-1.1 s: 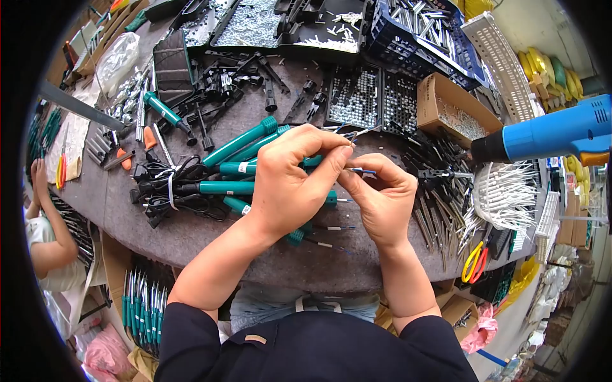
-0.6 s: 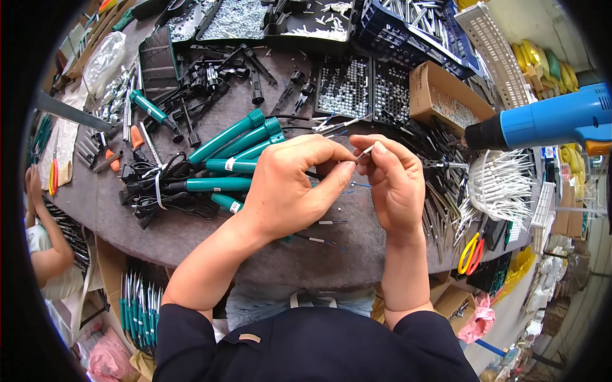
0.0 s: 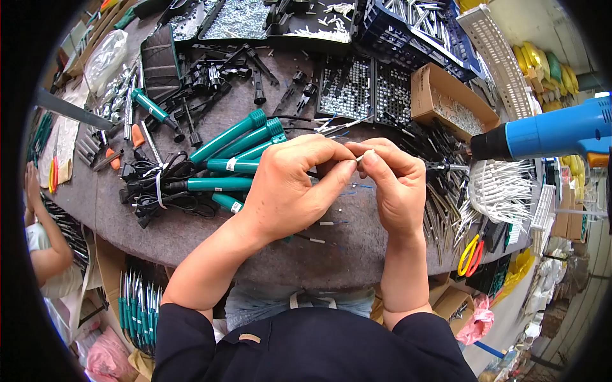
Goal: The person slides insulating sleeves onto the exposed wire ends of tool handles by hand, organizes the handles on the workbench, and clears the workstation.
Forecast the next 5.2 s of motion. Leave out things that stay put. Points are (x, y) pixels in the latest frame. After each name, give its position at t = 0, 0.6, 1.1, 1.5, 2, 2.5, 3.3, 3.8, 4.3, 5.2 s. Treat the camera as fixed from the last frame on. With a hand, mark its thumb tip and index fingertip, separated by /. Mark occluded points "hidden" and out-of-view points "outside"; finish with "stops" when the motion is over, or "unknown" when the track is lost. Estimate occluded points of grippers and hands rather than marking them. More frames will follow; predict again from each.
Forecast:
teal tool handle with wire leads: (251, 166) (234, 164) (295, 157) (265, 162) stops
small white insulating sleeve: (361, 158) (355, 153) (347, 128) hidden hidden hidden hidden hidden hidden hidden
left hand: (346, 168)/(348, 160) (326, 169)/(325, 156) (308, 124)/(294, 81) (242, 182)/(214, 143) (261, 210)/(219, 156) (250, 194)/(205, 158) (242, 201)/(198, 165) (245, 264)/(241, 218) (249, 280)/(249, 232) unknown
right hand: (359, 157)/(350, 148) (340, 163)/(338, 151) (354, 146)/(362, 119) (347, 163)/(359, 155) (329, 156)/(329, 151) (394, 247)/(402, 232) (417, 256)/(420, 259) (378, 290)/(377, 266) (386, 262)/(374, 250) outside

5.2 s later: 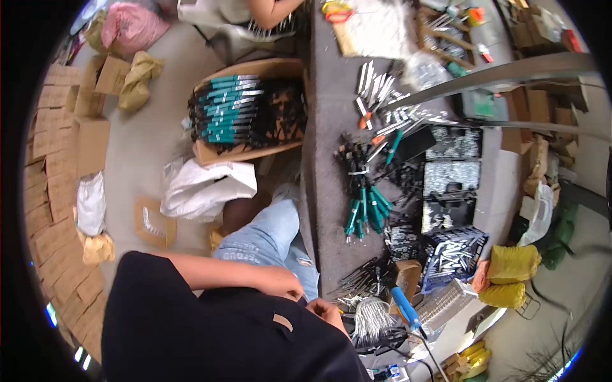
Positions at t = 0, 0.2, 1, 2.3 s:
left hand: (294, 308)/(290, 303) (305, 329)/(306, 320) (308, 332)/(312, 316) (236, 190)/(236, 175)
right hand: (305, 309)/(308, 310) (308, 335)/(309, 327) (314, 350)/(320, 340) unknown

